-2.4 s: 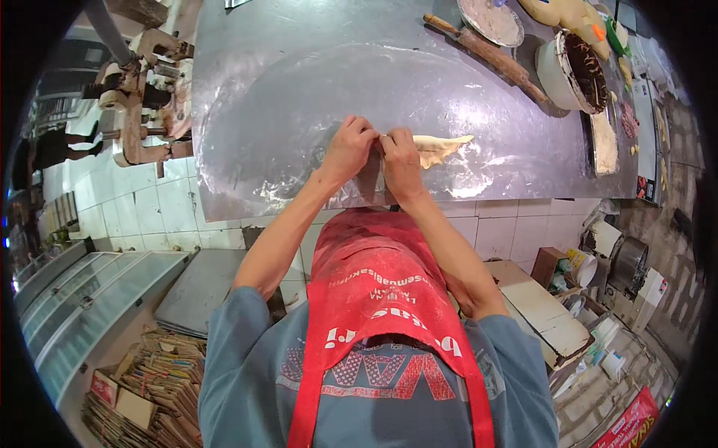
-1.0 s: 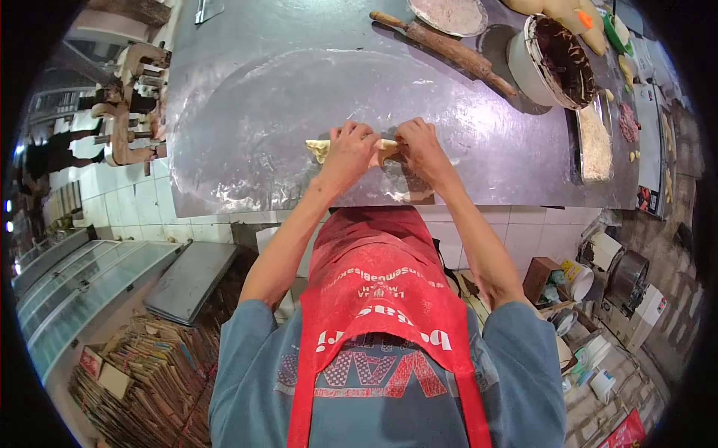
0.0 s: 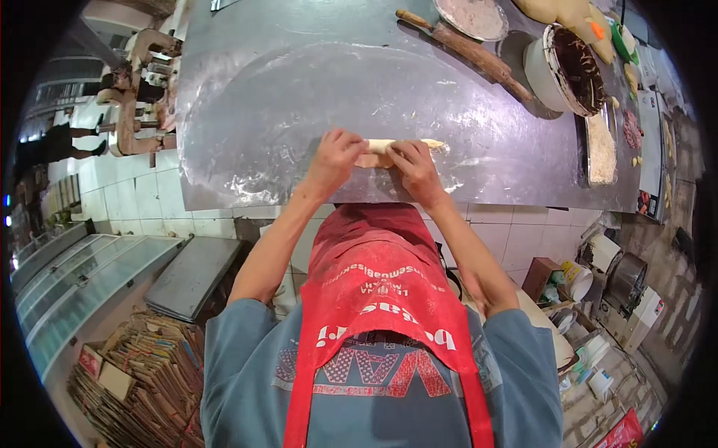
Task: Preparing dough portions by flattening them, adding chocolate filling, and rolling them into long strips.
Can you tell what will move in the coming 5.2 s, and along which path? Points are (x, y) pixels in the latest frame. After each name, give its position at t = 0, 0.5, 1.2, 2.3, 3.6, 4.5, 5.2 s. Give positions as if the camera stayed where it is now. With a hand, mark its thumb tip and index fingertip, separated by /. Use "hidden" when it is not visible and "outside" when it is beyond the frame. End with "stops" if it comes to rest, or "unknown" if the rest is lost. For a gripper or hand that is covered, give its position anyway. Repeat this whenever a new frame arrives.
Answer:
left hand: (353, 155)/(363, 143) (358, 171)/(366, 160) (366, 157)/(370, 144) (341, 151)/(348, 140) (375, 153)/(383, 136) (375, 161)/(387, 148) (364, 159)/(368, 145)
right hand: (396, 166)/(386, 150) (386, 169)/(380, 150) (397, 156)/(386, 144) (404, 155)/(393, 138) (421, 147)/(418, 132) (441, 160)/(434, 146) (397, 160)/(389, 146)

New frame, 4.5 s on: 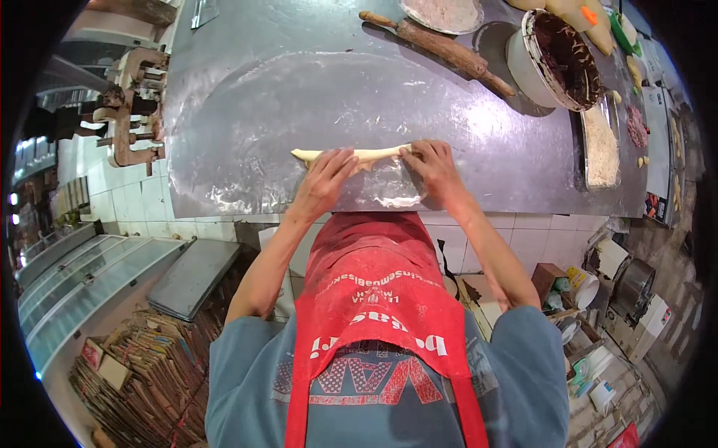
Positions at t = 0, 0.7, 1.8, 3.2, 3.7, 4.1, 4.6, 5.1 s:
pale yellow dough piece: (361, 156) (350, 159) (350, 174) (308, 137) (310, 142) (318, 138) (316, 142) (330, 146)
left hand: (345, 169)/(355, 155) (334, 167)/(336, 153) (335, 185)/(335, 170) (270, 147)/(271, 136) (262, 147)/(261, 133) (331, 153)/(330, 133) (352, 148)/(358, 133) (326, 143)/(311, 121)
right hand: (415, 166)/(406, 151) (366, 167)/(355, 153) (371, 179)/(360, 166) (351, 138)/(343, 122) (336, 152)/(323, 138) (367, 149)/(356, 134) (349, 140)/(350, 114) (372, 125)/(390, 98)

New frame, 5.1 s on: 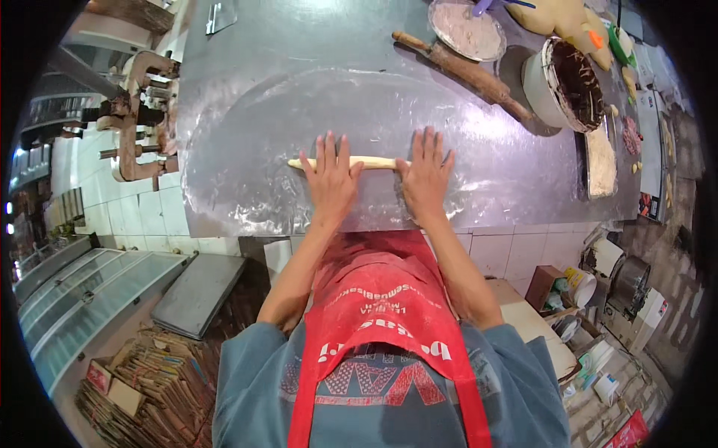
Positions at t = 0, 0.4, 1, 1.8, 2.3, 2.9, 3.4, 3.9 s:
pale yellow dough piece: (361, 162) (367, 151) (355, 166) (362, 158) (352, 155) (350, 169) (336, 132) (346, 139)
left hand: (358, 159)/(343, 137) (328, 132)/(306, 112) (337, 154)/(324, 133) (320, 149)/(300, 126) (306, 157)/(295, 134) (322, 180)/(322, 162) (305, 137)/(304, 124) (280, 142)/(280, 132)

